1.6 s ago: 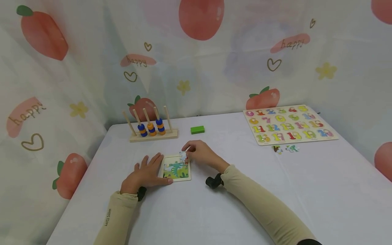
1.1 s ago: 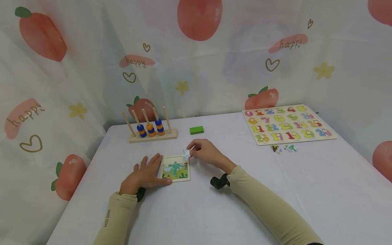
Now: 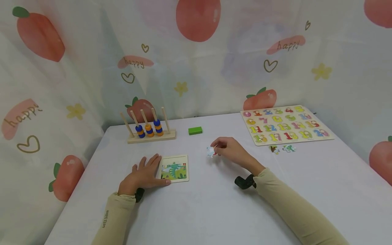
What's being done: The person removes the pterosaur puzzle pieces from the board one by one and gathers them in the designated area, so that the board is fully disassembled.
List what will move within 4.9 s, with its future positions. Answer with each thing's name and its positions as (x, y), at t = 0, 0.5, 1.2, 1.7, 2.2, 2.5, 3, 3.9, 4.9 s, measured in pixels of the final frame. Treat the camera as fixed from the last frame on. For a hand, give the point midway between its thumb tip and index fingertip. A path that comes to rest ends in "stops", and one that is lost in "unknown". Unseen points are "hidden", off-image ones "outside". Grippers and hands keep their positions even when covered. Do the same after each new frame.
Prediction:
pale blue puzzle piece with red spot: (211, 152) (222, 150) (244, 142) (261, 135) (279, 133) (288, 136) (300, 140) (302, 145) hidden
right hand: (220, 148) (231, 146) (252, 139) (269, 130) (286, 129) (296, 130) (311, 135) (313, 142) (291, 134)

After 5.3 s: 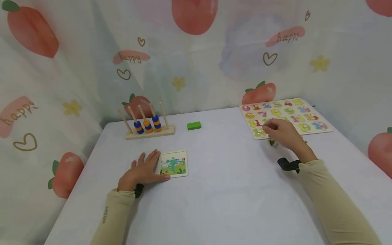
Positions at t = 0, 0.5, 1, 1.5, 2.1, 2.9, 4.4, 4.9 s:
pale blue and white puzzle piece: (165, 165) (165, 165) (165, 165) (165, 165) (165, 165) (165, 165) (165, 164) (172, 160)
right hand: (269, 128) (243, 128) (217, 133) (195, 141) (180, 150) (176, 161) (175, 158) (180, 154)

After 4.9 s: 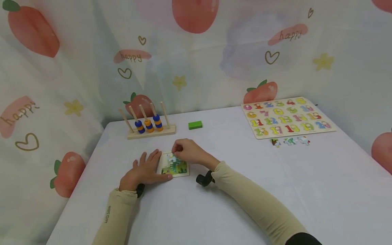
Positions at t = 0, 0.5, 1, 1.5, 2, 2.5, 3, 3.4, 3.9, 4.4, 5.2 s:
pale blue and white puzzle piece: (173, 160) (182, 156) (195, 152) (209, 149) (224, 146) (241, 142) (262, 136) (274, 139) (281, 147) stops
right hand: (181, 154) (191, 150) (204, 147) (218, 145) (232, 143) (250, 138) (270, 132) (282, 134) (289, 144) (289, 146) (288, 139)

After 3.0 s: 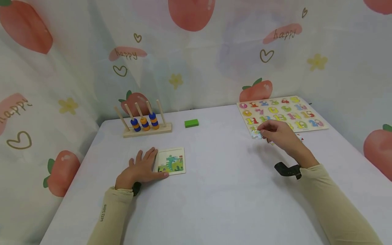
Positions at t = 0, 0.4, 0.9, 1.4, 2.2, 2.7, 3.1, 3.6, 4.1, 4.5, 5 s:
pale blue and white puzzle piece: (257, 135) (269, 137) (275, 145) stops
right hand: (265, 131) (276, 132) (283, 142) (283, 144) (282, 137) (265, 134) (247, 137) (225, 143) (207, 147) (193, 149) (182, 152)

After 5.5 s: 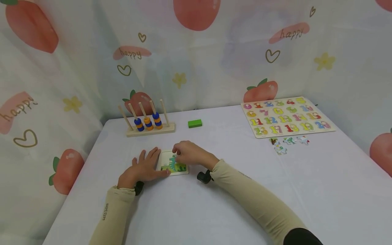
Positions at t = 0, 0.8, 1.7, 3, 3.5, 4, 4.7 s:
teal pterosaur body puzzle piece: (173, 161) (172, 161) (173, 160) (207, 146) (220, 143) (232, 143) (257, 141)
right hand: (182, 156) (179, 158) (182, 153) (215, 139) (228, 136) (240, 136) (264, 133)

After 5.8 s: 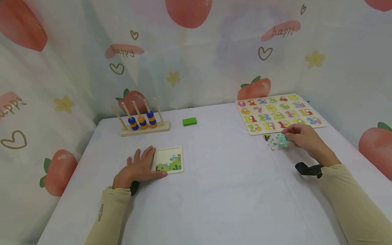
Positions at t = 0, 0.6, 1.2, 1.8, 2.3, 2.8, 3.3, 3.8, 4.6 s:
teal pterosaur body puzzle piece: (284, 140) (287, 145) (288, 147) hidden hidden (288, 147) stops
right hand: (290, 134) (295, 139) (295, 137) (276, 131) (260, 132) (241, 134) (223, 138) (210, 142) (188, 153)

